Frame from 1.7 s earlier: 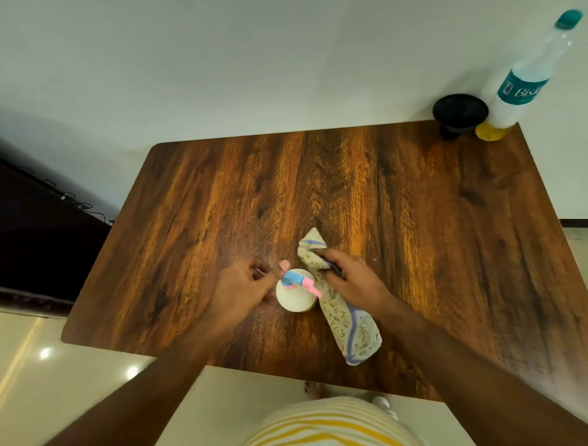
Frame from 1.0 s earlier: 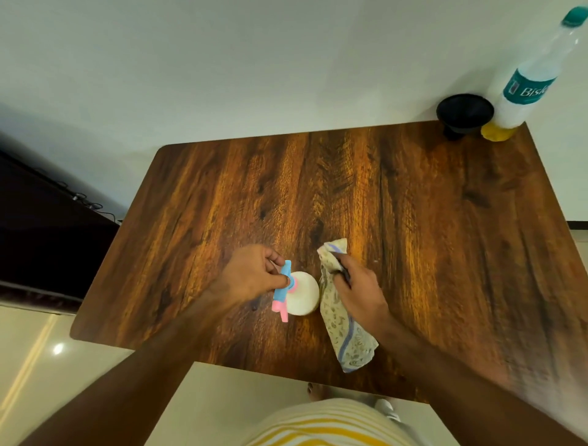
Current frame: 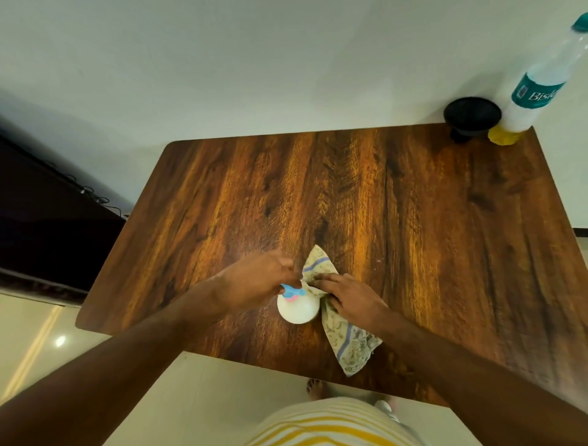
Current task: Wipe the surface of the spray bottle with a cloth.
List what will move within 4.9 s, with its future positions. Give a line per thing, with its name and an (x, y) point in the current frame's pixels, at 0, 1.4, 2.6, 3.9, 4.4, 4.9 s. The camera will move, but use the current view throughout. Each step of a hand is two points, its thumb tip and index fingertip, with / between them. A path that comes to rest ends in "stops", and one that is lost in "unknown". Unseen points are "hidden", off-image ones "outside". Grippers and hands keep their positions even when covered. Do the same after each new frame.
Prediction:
white spray bottle with blue and pink trigger: (298, 303) (285, 298) (273, 303) (291, 248) (275, 256) (258, 264)
patterned cloth with blue stripes: (342, 322) (327, 323) (315, 328) (345, 292) (367, 291) (393, 290)
left hand: (285, 282)/(307, 276) (275, 285)/(274, 272) (263, 288)/(262, 273) (266, 228)/(263, 223) unknown
right hand: (331, 295)/(312, 280) (300, 289)/(300, 269) (303, 316)/(298, 277) (340, 247)/(339, 254) unknown

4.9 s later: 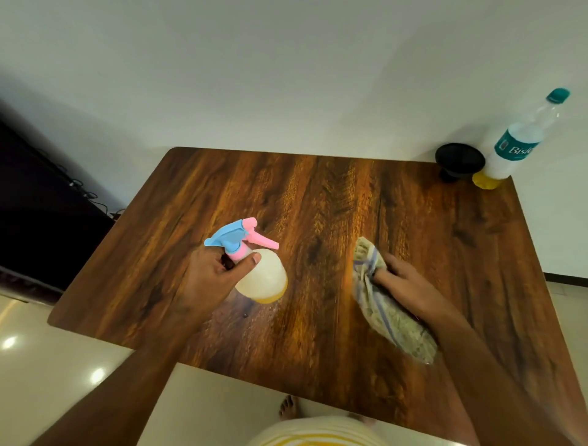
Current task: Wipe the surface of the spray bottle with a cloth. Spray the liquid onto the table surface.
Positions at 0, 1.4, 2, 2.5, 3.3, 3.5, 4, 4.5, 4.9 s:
white spray bottle with blue and pink trigger: (258, 272) (271, 237) (272, 253) (300, 284) (292, 314) (292, 314) (289, 305) (290, 307) (301, 321)
patterned cloth with blue stripes: (386, 308) (342, 357) stops
left hand: (256, 260)/(247, 240) (254, 264)/(268, 242) (250, 263)/(311, 268) (279, 266)/(316, 279) (271, 208)/(298, 205) (269, 209)/(293, 201) (267, 253)/(293, 258) (275, 301)/(300, 309) (261, 298)/(265, 304)
right hand: (368, 274)/(359, 268) (252, 222)/(288, 197) (244, 211)/(283, 141) (265, 223)/(265, 198) (270, 251)/(275, 235) (263, 247)/(276, 234) (282, 226)/(284, 216) (229, 263)/(250, 261) (267, 259)/(280, 256)

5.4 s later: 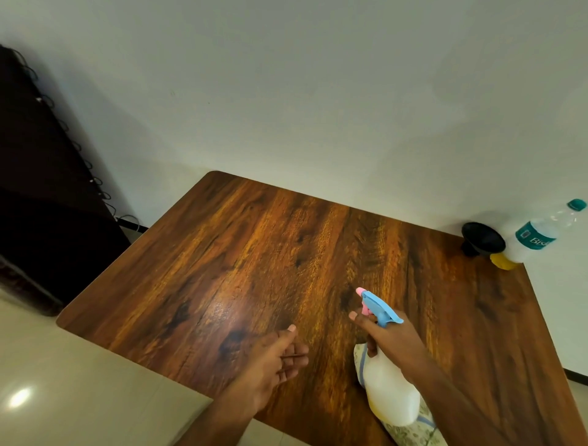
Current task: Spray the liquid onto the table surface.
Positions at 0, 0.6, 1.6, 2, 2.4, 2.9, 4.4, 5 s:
white spray bottle with blue and pink trigger: (390, 381) (378, 347) (389, 327) (398, 326) (397, 331) (386, 348) (391, 374) (409, 374)
left hand: (295, 331)/(302, 340) (340, 297)/(334, 291) (348, 319)/(380, 335) (364, 333)/(373, 322) (364, 329)/(372, 329) (342, 321)/(361, 340) (301, 344)/(303, 350) (311, 349)/(310, 351)
right hand: (355, 314)/(361, 316) (364, 278)/(357, 260) (406, 267)/(395, 251) (413, 274)/(396, 265) (405, 281)/(398, 277) (370, 283)/(364, 266) (346, 301)/(353, 301) (371, 298)/(366, 285)

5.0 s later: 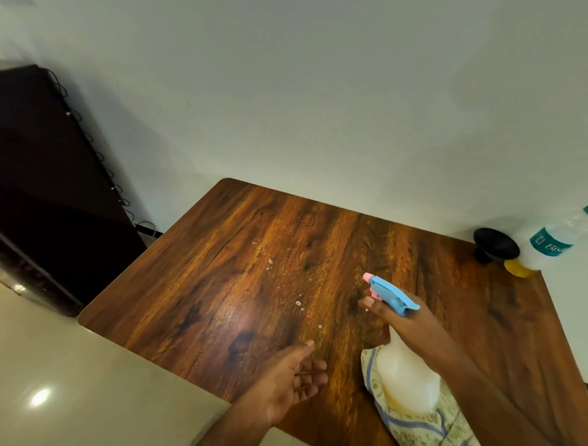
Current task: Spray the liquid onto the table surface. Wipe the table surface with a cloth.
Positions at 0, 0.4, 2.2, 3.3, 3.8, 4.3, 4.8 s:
white spray bottle with blue and pink trigger: (406, 370) (427, 361) (536, 293) stops
patterned cloth with blue stripes: (424, 419) (424, 419) (424, 419) (445, 368) (579, 390) (523, 397) (276, 300)
left hand: (316, 349)/(316, 353) (334, 349)/(338, 358) (343, 387)/(345, 391) (457, 369)/(445, 362) (412, 370)/(411, 364) (331, 370)/(332, 365) (195, 350)/(196, 347)
right hand: (373, 298)/(370, 287) (466, 283)/(428, 275) (573, 264)/(568, 273) (428, 393)/(441, 355) (584, 376)/outside (489, 379)/(503, 381) (251, 300)/(261, 290)

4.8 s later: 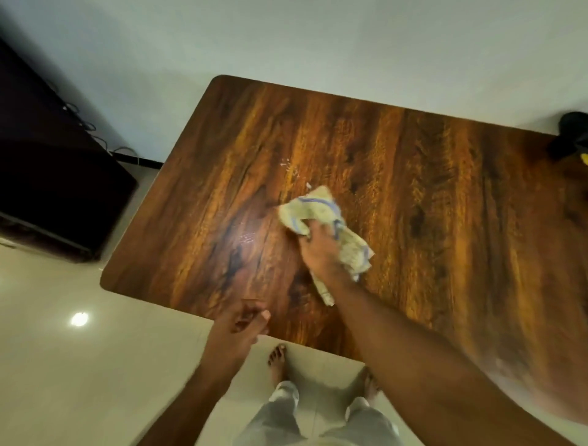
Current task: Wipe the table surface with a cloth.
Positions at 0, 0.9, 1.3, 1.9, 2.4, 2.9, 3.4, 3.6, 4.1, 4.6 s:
patterned cloth with blue stripes: (333, 235) (537, 321) (485, 318) (188, 229) (317, 194) (488, 230) (257, 163) (200, 198) (393, 158) (363, 195)
left hand: (265, 312)/(265, 308) (352, 337)/(353, 329) (254, 313)/(254, 310) (127, 265)/(124, 263) (224, 260)/(223, 254) (251, 262)/(251, 235) (242, 251)/(243, 233) (206, 245)/(199, 232) (240, 248)/(235, 229) (203, 258)/(201, 243)
right hand: (303, 238)/(309, 224) (531, 345)/(524, 325) (442, 303)/(457, 301) (161, 250)/(151, 241) (325, 210)/(311, 203) (441, 209)/(459, 207) (228, 163)/(230, 157) (192, 211)/(181, 208) (381, 172)/(386, 171) (333, 190)/(339, 190)

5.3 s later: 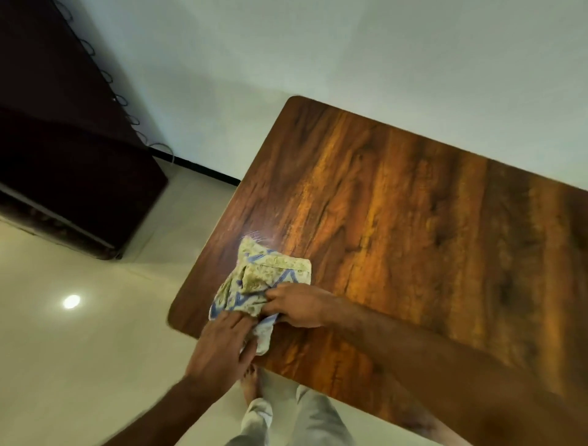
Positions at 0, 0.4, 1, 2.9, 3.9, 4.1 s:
patterned cloth with blue stripes: (259, 283) (404, 213) (509, 193) (398, 152) (450, 255) (383, 311)
left hand: (264, 339)/(261, 327) (351, 268)/(351, 243) (330, 238)/(335, 208) (325, 248)/(322, 221) (380, 385)/(374, 356) (413, 420)/(407, 392)
right hand: (283, 312)/(268, 305) (433, 234)/(419, 224) (465, 166)/(471, 165) (375, 142)/(381, 144) (433, 261)/(438, 253) (382, 343)/(374, 321)

